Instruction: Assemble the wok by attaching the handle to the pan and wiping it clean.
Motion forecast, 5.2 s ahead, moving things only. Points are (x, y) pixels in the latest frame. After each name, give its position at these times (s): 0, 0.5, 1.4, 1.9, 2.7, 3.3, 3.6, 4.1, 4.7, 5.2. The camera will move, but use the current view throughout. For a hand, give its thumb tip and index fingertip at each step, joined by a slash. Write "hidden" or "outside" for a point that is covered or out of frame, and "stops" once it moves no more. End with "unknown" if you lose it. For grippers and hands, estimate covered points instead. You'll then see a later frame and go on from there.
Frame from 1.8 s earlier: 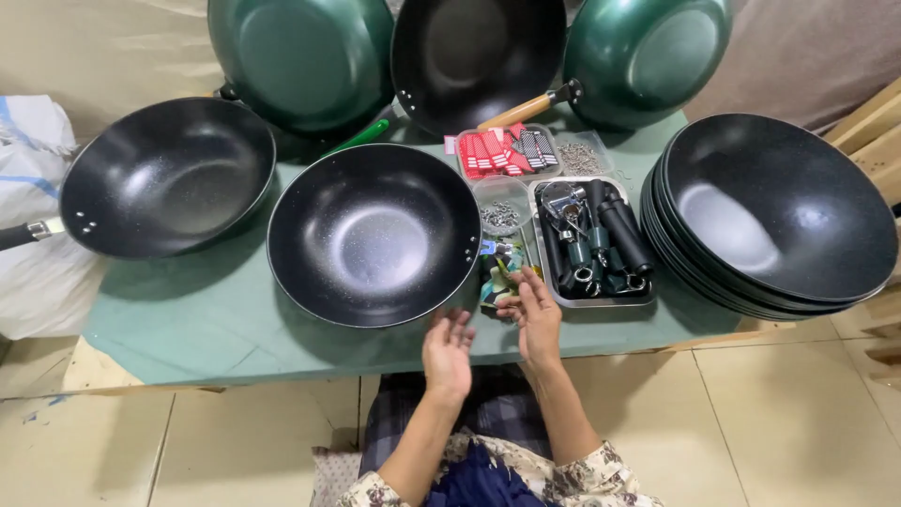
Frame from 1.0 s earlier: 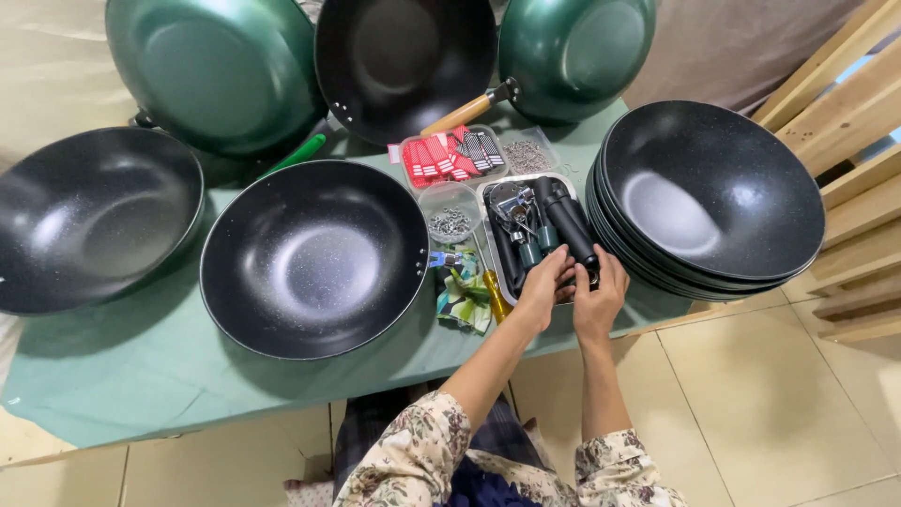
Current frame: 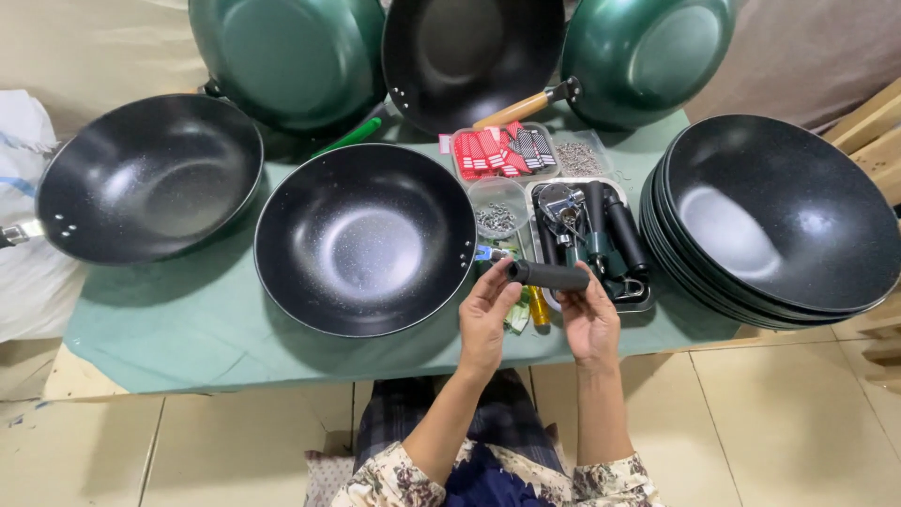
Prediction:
black cylindrical handle grip: (549, 276) (553, 269) (562, 265) (558, 276) (554, 288) (550, 288) (549, 289) (540, 289) stops
left hand: (519, 285)/(507, 257) (517, 288)/(507, 266) (491, 253)/(497, 261) (479, 259)/(489, 269) (487, 275)/(489, 276) stops
right hand: (590, 284)/(580, 264) (594, 278)/(590, 257) (601, 274)/(610, 255) (600, 285)/(610, 266) (593, 299)/(590, 279) (592, 302)/(599, 284) (590, 304)/(600, 288) (578, 304)/(587, 290) (566, 302)/(577, 285) (564, 296)/(576, 283)

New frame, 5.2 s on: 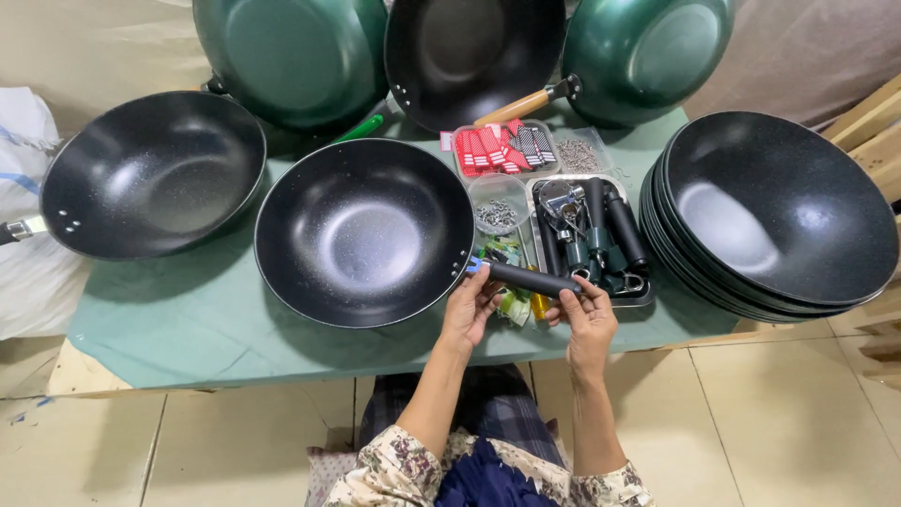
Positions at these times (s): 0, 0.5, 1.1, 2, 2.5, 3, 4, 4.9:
green end cap with long eye bolt: (597, 239) (597, 239) (601, 241) (610, 241) (610, 236) (586, 275) (541, 292) (675, 347)
left hand: (488, 268)/(486, 274) (525, 292)/(517, 286) (575, 304)/(578, 282) (571, 300)/(574, 281) (568, 313)/(571, 304) (551, 286)/(553, 267) (534, 288)/(522, 262) (548, 292)/(549, 305)
right hand: (565, 291)/(576, 278) (568, 293)/(577, 276) (603, 272)/(603, 270) (627, 266)/(623, 271) (655, 289)/(645, 294) (633, 305)/(622, 304) (554, 305)/(559, 303) (701, 361)/(705, 373)

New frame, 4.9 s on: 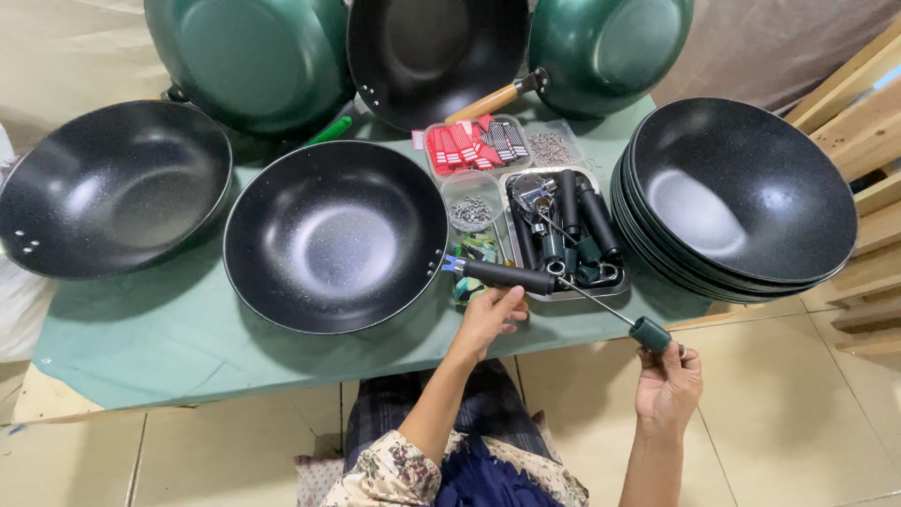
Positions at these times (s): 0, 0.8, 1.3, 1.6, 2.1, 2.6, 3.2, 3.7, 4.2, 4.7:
green end cap with long eye bolt: (649, 334) (612, 306) (575, 293) (569, 291) (566, 291) (565, 291) (562, 289) (558, 287) (560, 288) (549, 281)
left hand: (521, 288)/(524, 300) (510, 276)/(508, 278) (509, 277)/(508, 279) (509, 277)/(507, 279) (510, 276)/(508, 278) (509, 276)/(507, 278) (509, 276)/(508, 279) (533, 276)/(538, 288) (534, 277)/(539, 288) (520, 270)/(526, 282)
right hand: (674, 346)/(679, 357) (637, 307)/(641, 321) (596, 292)/(601, 303) (592, 291)/(598, 303) (589, 291)/(594, 304) (587, 290)/(594, 302) (583, 286)/(576, 276) (581, 283)/(574, 275) (599, 287)/(590, 272) (597, 304)/(598, 290)

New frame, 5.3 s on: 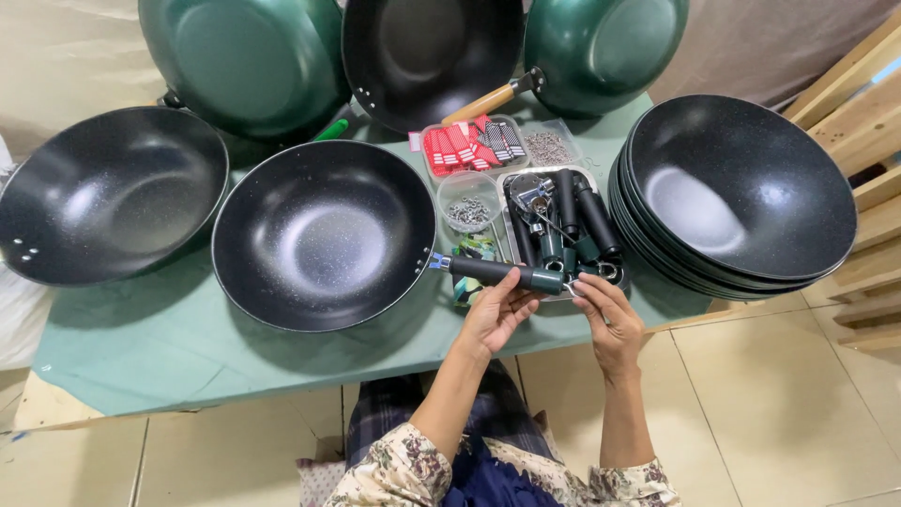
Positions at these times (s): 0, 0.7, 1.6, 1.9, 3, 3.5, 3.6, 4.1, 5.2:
left hand: (518, 270)/(524, 281) (520, 272)/(524, 283) (519, 271)/(522, 285) (520, 274)/(522, 285) (446, 258)/(453, 252) stops
right hand: (576, 295)/(578, 283) (575, 296)/(578, 276) (570, 298)/(573, 281) (576, 284)/(579, 274) (551, 302)/(561, 273) (551, 301)/(560, 272) (554, 302)/(562, 268) (571, 297)/(567, 286) (571, 303)/(575, 280)

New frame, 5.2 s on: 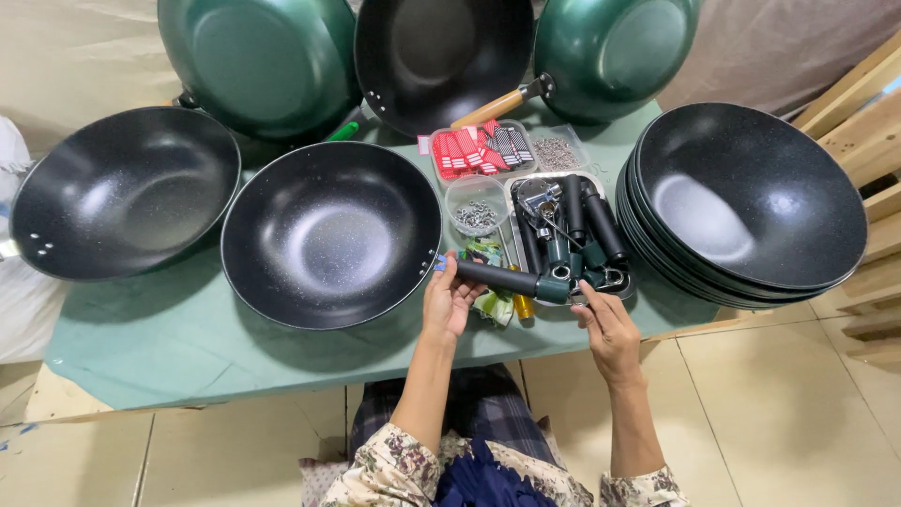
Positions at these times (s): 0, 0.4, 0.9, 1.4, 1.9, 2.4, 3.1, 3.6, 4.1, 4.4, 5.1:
right hand: (576, 306)/(581, 283) (567, 310)/(573, 281) (568, 304)/(568, 292) (577, 277)/(577, 310) (576, 300)/(577, 288) (569, 302)/(573, 290) (562, 285)/(562, 271) (547, 302)/(557, 279) (553, 291)/(564, 272) (564, 310)/(576, 284) (584, 301)/(571, 288)

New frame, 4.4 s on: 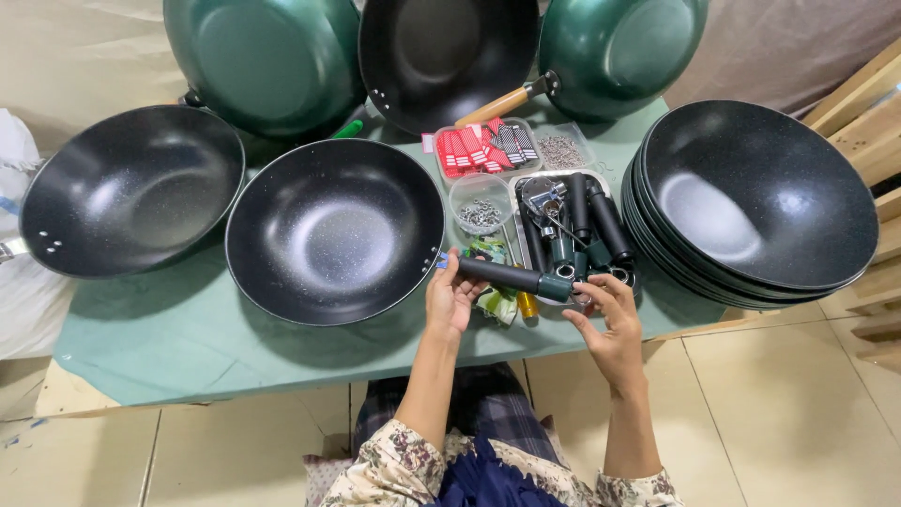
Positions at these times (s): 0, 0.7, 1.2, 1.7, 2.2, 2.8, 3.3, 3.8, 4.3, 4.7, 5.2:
left hand: (453, 255)/(456, 249) (453, 254)/(455, 249) (453, 254)/(456, 249) (454, 255)/(456, 249) (454, 254)/(456, 248) (453, 253)/(457, 247) (453, 253)/(456, 247) (453, 253)/(456, 247) (453, 252)/(457, 247) (454, 251)/(457, 245) (549, 283)/(541, 271)
right hand: (567, 310)/(579, 283) (587, 301)/(574, 287) (581, 300)/(575, 286) (582, 281)/(580, 305) (576, 280)/(584, 311) (580, 288)/(582, 296) (576, 279)/(576, 283) (579, 284)/(580, 301) (558, 303)/(573, 266) (558, 296)/(561, 269) (558, 297)/(560, 269)

